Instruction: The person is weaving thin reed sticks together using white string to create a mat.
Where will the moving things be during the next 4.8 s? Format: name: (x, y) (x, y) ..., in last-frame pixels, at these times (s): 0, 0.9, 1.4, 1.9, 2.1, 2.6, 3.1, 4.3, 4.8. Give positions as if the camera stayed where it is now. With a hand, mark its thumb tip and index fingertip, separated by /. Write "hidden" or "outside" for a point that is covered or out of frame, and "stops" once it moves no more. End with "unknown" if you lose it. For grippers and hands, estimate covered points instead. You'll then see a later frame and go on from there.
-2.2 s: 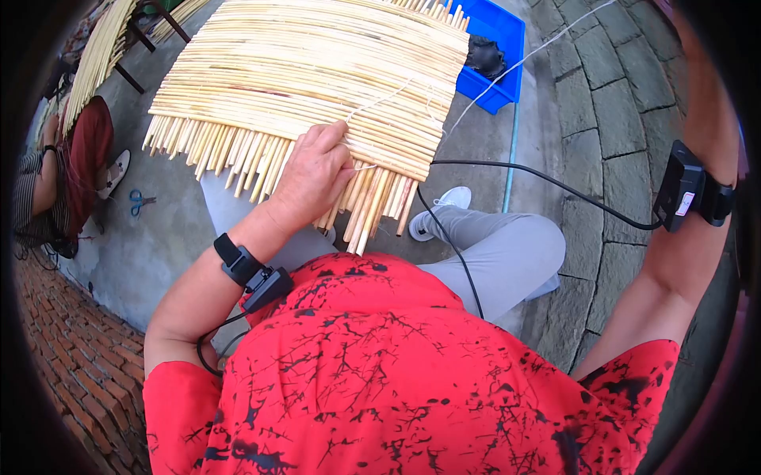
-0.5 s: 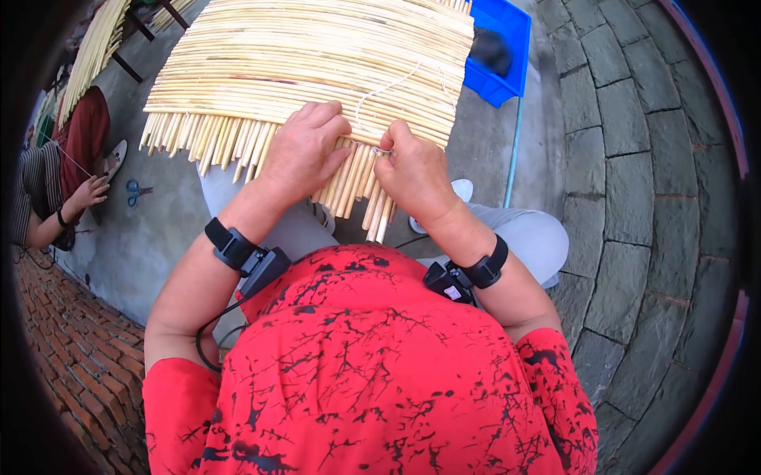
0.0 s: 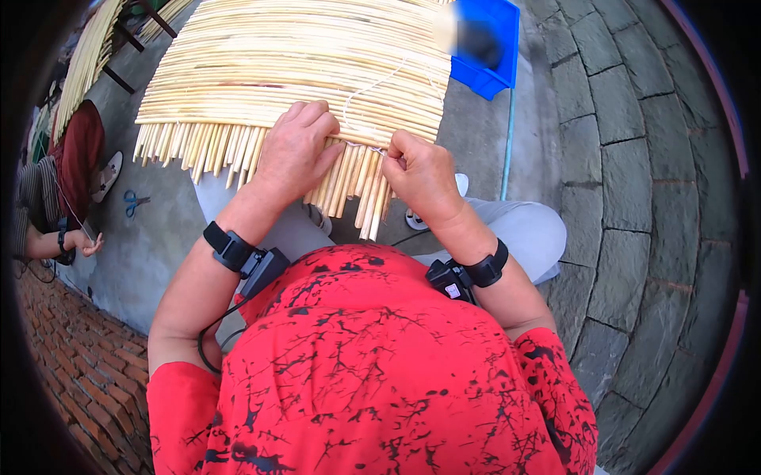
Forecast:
white string: (371, 148) (393, 151) (384, 149) (405, 183) (401, 183) (423, 184) (505, 154) (370, 154) (372, 155)
metal sewing needle: (378, 148) (403, 160) (451, 142) (428, 154) (422, 155) (472, 147) (605, 50) (419, 127) (422, 154)
left hand: (338, 146)/(332, 131) (351, 142)/(352, 135) (346, 149)/(347, 143) (391, 185)/(390, 182) (385, 184)/(380, 182) (334, 163)/(328, 162) (331, 156)/(335, 148) (337, 161)/(337, 149) (343, 164)/(346, 148)
right hand: (394, 156)/(397, 156) (410, 163)/(414, 165) (457, 152)/(461, 153) (433, 167)/(428, 171) (428, 170)/(425, 173) (466, 151)/(468, 154) (610, 50)/(605, 50) (433, 139)/(436, 142) (428, 165)/(429, 166)

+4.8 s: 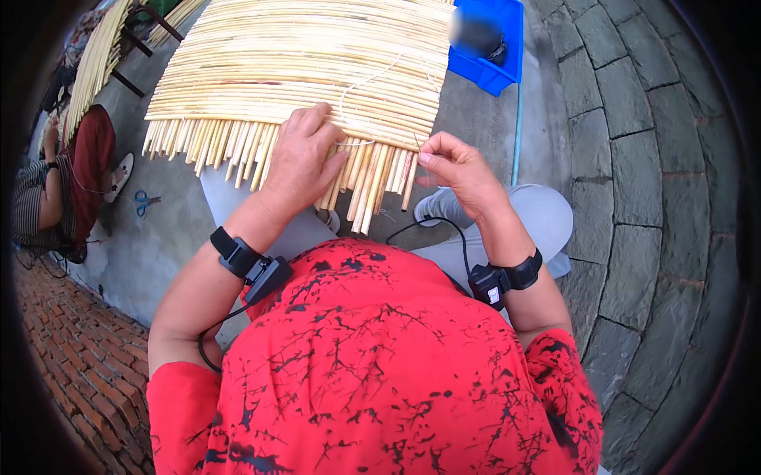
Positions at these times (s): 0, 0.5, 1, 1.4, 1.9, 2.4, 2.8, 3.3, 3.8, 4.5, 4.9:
white string: (366, 144) (385, 210) (389, 212) (387, 219) (392, 219) (395, 221) (392, 217) (373, 158) (363, 165) stops
metal sewing needle: (417, 142) (399, 141) (401, 141) (399, 149) (400, 152) (402, 154) (397, 162) (411, 151) (368, 171) (351, 178) (366, 167)
left hand: (338, 153)/(339, 137) (349, 165)/(345, 161) (330, 208)/(329, 185) (334, 197)/(333, 176) (342, 202)/(343, 194) (330, 221)/(328, 215) (331, 217)/(350, 202) (356, 188)/(366, 179) (354, 186)/(362, 190) stops
right hand: (423, 153)/(424, 154) (402, 156)/(403, 158) (403, 157)/(402, 157) (402, 164)/(402, 164) (406, 168)/(404, 169) (408, 170)/(406, 170) (403, 175)/(401, 177) (413, 159)/(419, 160) (379, 178)/(385, 179) (362, 186)/(370, 187) (379, 176)/(384, 175)

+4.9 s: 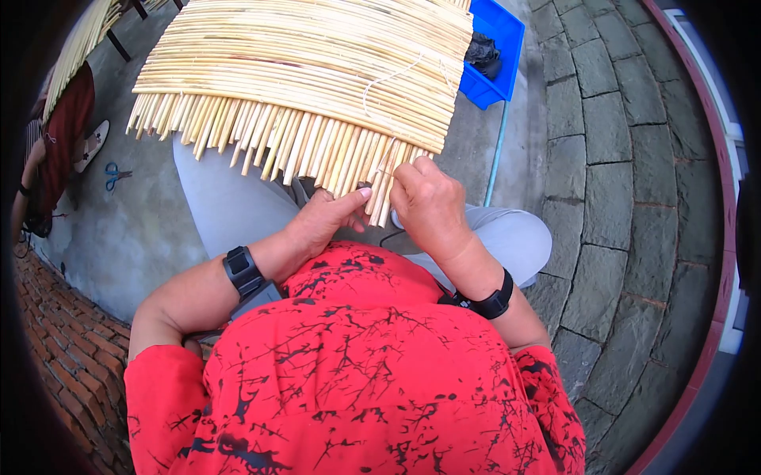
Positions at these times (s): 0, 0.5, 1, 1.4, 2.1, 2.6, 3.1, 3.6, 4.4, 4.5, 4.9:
white string: (383, 170) (382, 169) (383, 167) (387, 169) (386, 172) (399, 175) (409, 169) (407, 166) (395, 159) stops
metal sewing needle: (386, 173) (390, 174) (389, 170) (393, 173) (388, 184) (395, 185) (410, 172) (404, 163) (390, 141) (393, 140) (402, 137)
left hand: (368, 189)/(373, 198) (367, 191)/(373, 197) (369, 194)/(373, 192) (371, 202)/(371, 201) (371, 198)/(375, 192) (361, 188)/(397, 174) (359, 175)/(396, 173) (361, 176)/(396, 171) (353, 192)/(387, 182) (356, 197)/(388, 183) (353, 214)/(389, 186)
right hand: (399, 185)/(405, 185) (405, 184)/(408, 185) (400, 177)/(407, 180) (406, 181)/(407, 179) (393, 195)/(400, 198) (403, 189)/(404, 193) (428, 172)/(426, 170) (422, 158)/(419, 158) (403, 144)/(403, 142) (403, 141)/(405, 140) (411, 132)/(415, 131)

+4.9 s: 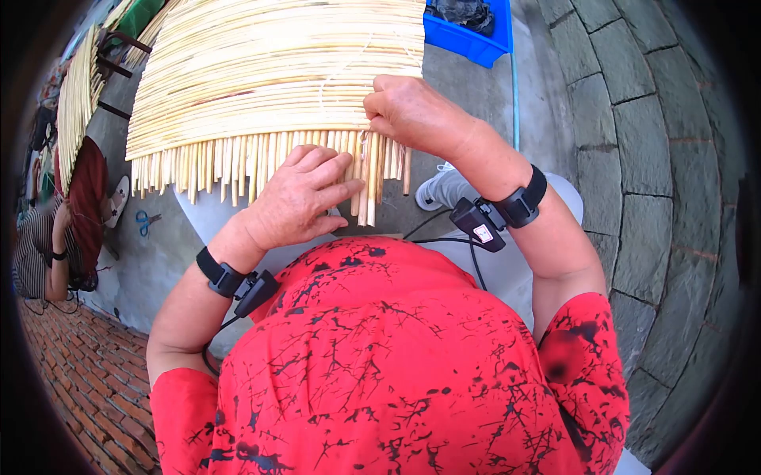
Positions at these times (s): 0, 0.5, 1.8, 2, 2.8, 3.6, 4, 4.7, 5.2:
white string: (364, 147) (364, 145) (363, 151) (362, 150) hidden (415, 97) (419, 100) (422, 89) (424, 87)
metal sewing needle: (367, 128) (373, 133) (371, 149) (369, 152) (356, 140) hidden hidden hidden hidden
left hand: (335, 220)/(360, 185) (331, 213)/(362, 183) (338, 205)/(357, 185) (344, 199)/(357, 186) stops
right hand: (375, 120)/(380, 118) (381, 130)/(391, 132) (389, 140)/(392, 137) (386, 141)/(389, 136) (367, 135)/(369, 135) (411, 57)/(406, 51) (423, 75)/(420, 65) (389, 154)/(374, 147) (386, 126)/(362, 126)

